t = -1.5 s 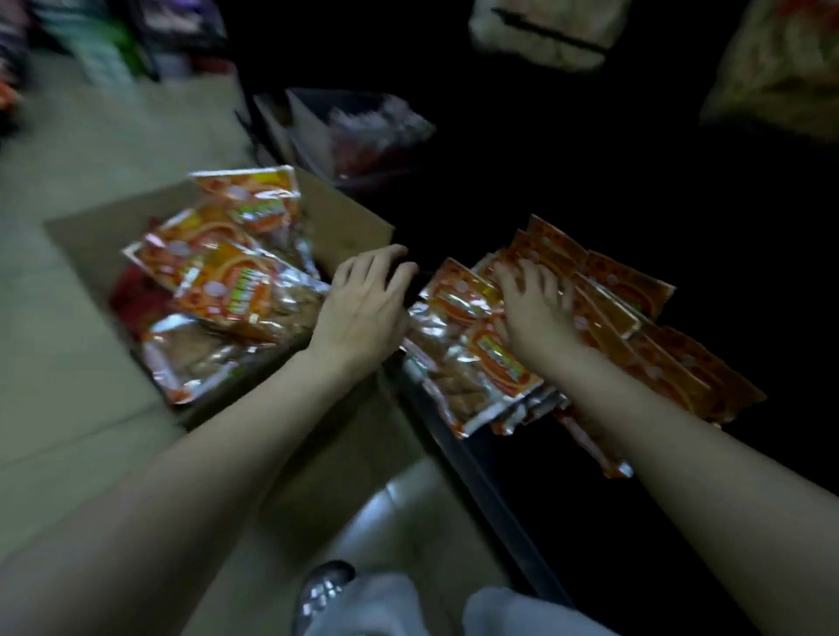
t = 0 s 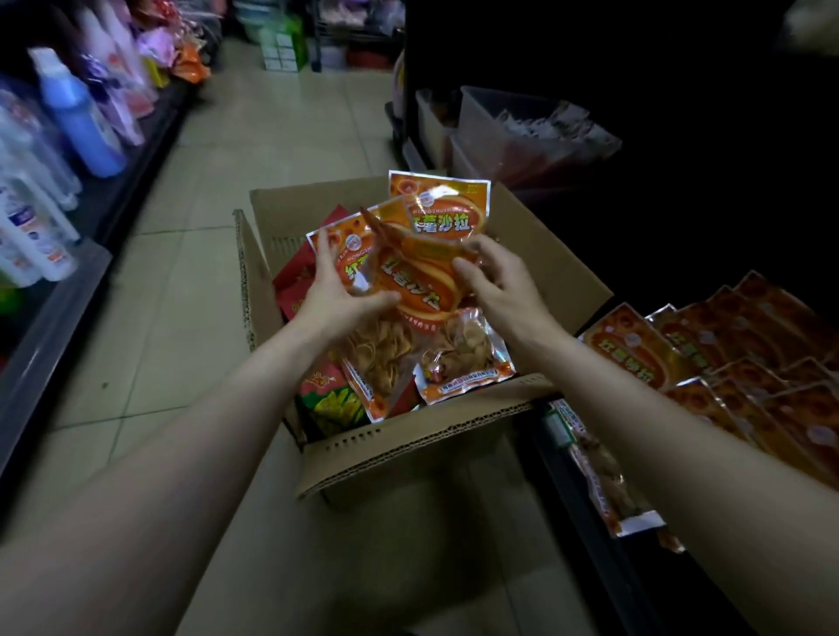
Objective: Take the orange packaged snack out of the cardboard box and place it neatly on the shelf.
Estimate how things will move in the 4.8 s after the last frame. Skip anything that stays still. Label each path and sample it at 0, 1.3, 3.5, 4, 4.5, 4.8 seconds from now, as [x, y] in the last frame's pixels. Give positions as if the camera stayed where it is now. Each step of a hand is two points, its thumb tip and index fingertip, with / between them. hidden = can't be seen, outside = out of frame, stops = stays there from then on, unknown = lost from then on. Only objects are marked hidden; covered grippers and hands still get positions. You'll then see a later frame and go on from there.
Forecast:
open cardboard box: [406, 348] [406, 348] [406, 348] [414, 356] [458, 436] [458, 436]
bunch of orange snack packets: [413, 308] [498, 197] outside stops
orange snack packet: hidden [449, 344] [449, 344] [449, 344] [449, 344] [504, 467]
left hand: [401, 291]/[320, 226] [391, 148]/[405, 160] [588, 350]/[565, 319] [419, 475]/[435, 423] [483, 506]/[455, 472] [456, 413]/[447, 374]
right hand: [453, 254]/[444, 252] [560, 153]/[558, 139] [726, 391]/[741, 354] [538, 419]/[502, 399] [543, 568]/[516, 478] [503, 444]/[518, 395]

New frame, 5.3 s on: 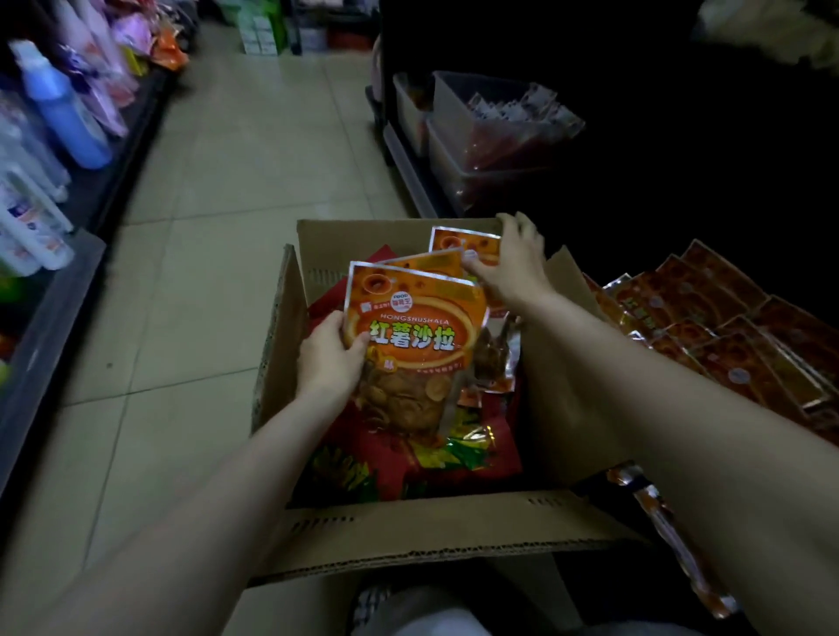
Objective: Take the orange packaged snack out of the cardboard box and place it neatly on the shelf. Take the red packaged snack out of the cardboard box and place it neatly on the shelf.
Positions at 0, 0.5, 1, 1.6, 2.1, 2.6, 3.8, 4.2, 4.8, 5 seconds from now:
orange snack packet: [413, 348] [424, 359] outside [765, 574] [681, 575] [692, 556] hidden hidden [742, 537] [728, 529]
pair of orange snack packets: [459, 269] [485, 274] outside outside [801, 540] [791, 521] hidden hidden [807, 491] [807, 491]
left hand: [367, 325]/[357, 315] [370, 331]/[365, 318] [762, 183]/[758, 181] [723, 508]/[718, 479] [660, 503]/[645, 488] [665, 484]/[651, 477] unknown
right hand: [459, 255]/[498, 216] [494, 246]/[493, 238] outside outside [822, 492]/outside [786, 519]/[800, 521] unknown

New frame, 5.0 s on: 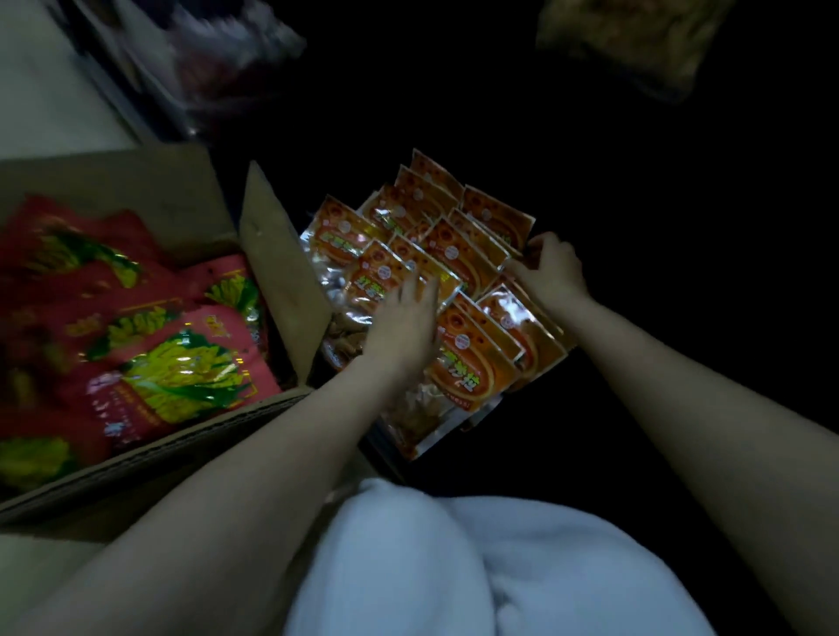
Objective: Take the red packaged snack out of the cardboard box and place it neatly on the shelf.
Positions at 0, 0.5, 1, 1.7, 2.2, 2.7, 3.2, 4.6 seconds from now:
bunch of red snack packets: [177, 374] [177, 374] [167, 379] [109, 308] [494, 429] [623, 470] [594, 379] [613, 358]
red snack packet: [125, 328] [125, 328] [125, 328] [85, 354] [338, 380] [487, 428] [523, 420] [521, 424]
left hand: [442, 324]/[433, 264] [91, 357]/[59, 310] [1, 399]/[42, 360] outside/[19, 197] [485, 304]/[478, 264] [509, 411]/[514, 405] [535, 382]/[559, 361] [560, 440]/[559, 391]
right hand: [505, 257]/[529, 242] [192, 297]/[210, 270] [200, 348]/[224, 289] [40, 228]/[77, 172] [577, 321]/[590, 312] [675, 425]/[677, 421] [616, 365]/[633, 343] [589, 399]/[618, 369]

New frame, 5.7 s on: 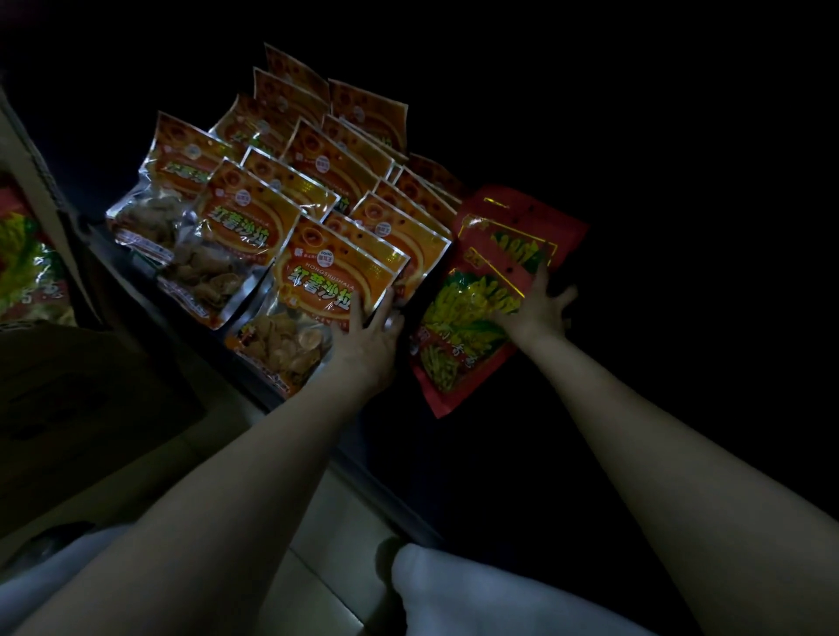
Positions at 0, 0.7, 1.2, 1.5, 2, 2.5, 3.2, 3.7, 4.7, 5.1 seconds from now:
red snack packet: [465, 321] [448, 319] [415, 351] stops
red snack packet: outside outside outside outside outside outside outside [469, 276] hidden hidden
red snack packet: outside outside outside outside outside outside outside [342, 185] [371, 278] [482, 354]
bunch of red snack packets: outside outside outside outside outside outside [26, 48] [269, 310] [284, 367] [342, 376]
left hand: [397, 358]/[400, 303] [386, 337]/[400, 286] outside outside outside outside outside [244, 243]/[236, 215] [273, 302]/[268, 284] [322, 336]/[316, 322]
right hand: [489, 314]/[539, 259] [478, 294]/[519, 233] [75, 187]/[99, 65] outside outside outside outside [469, 248]/[474, 231] unknown

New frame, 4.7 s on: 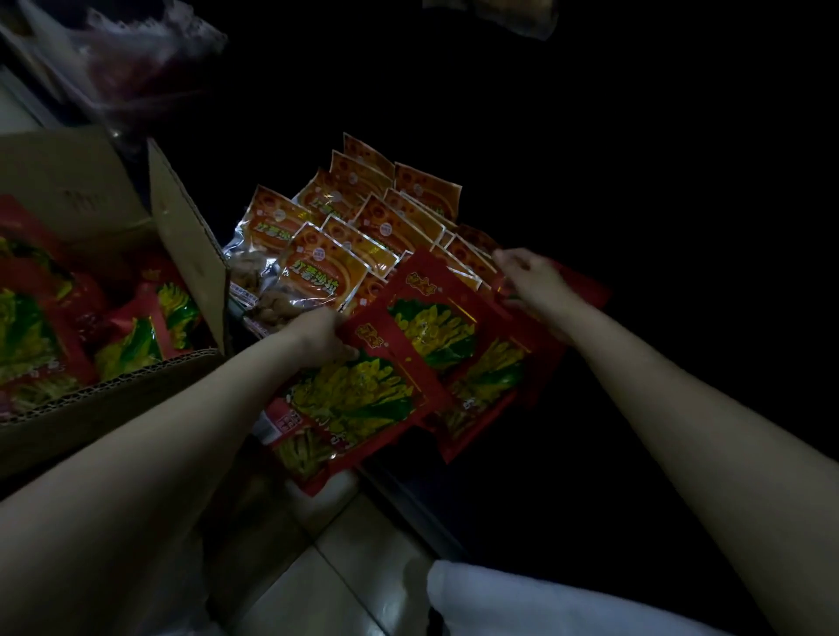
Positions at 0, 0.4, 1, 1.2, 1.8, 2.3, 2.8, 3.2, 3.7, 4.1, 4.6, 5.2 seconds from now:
open cardboard box: [92, 315] [92, 315] [92, 315] [92, 315] [92, 315] [92, 315] [81, 336] [106, 341] [163, 390] stops
red snack packet: [430, 328] [525, 398] [616, 364] [619, 361] [653, 333] stops
bunch of red snack packets: [347, 400] [394, 412] [491, 414] [496, 420] [469, 397] [452, 401] stops
pair of red snack packets: [29, 321] [29, 321] [29, 321] [29, 321] [29, 321] [29, 321] [29, 321] [29, 321] [29, 321] [52, 379] [99, 235] [553, 405]
left hand: [354, 345]/[347, 329] [388, 375]/[380, 362] [502, 373]/[494, 364] [505, 377]/[499, 371] [489, 380]/[485, 380] [468, 318]/[467, 306] [41, 391]/[22, 365] [5, 402]/[33, 396] outside outside outside [514, 357]/[505, 341]

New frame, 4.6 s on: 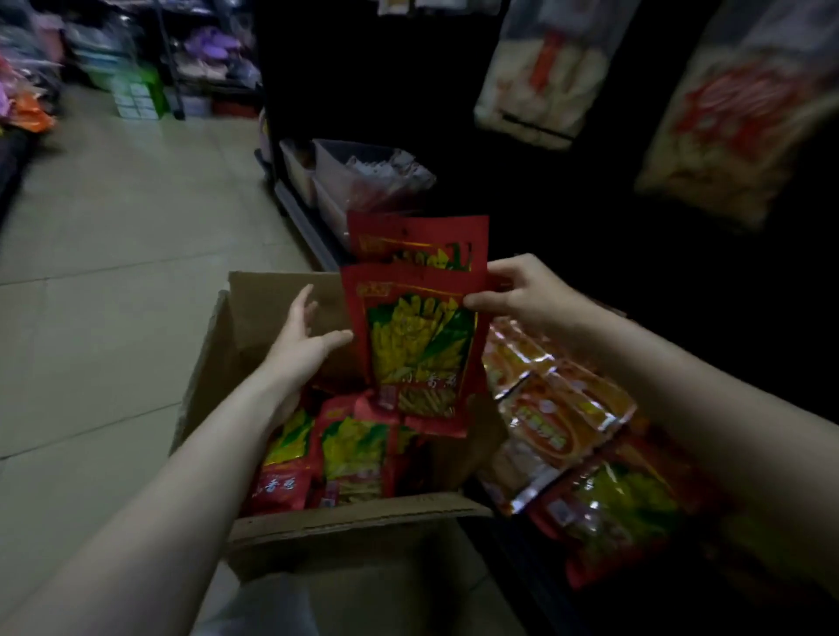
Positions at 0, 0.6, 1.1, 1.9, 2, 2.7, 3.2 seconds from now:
pair of red snack packets: [419, 328] [812, 561] [775, 581] [758, 575] [762, 570] [762, 570] hidden
left hand: [354, 329]/[310, 277] [704, 481]/[688, 464] [675, 546]/[658, 518] [681, 546]/[668, 508] [680, 514]/[670, 485] [363, 383]/[362, 359] [322, 373]/[314, 353]
right hand: [460, 300]/[451, 292] [838, 522]/[830, 515] [837, 604]/[830, 600] [815, 582]/outside [822, 568]/outside [494, 381]/[495, 368] [373, 396]/[384, 367]

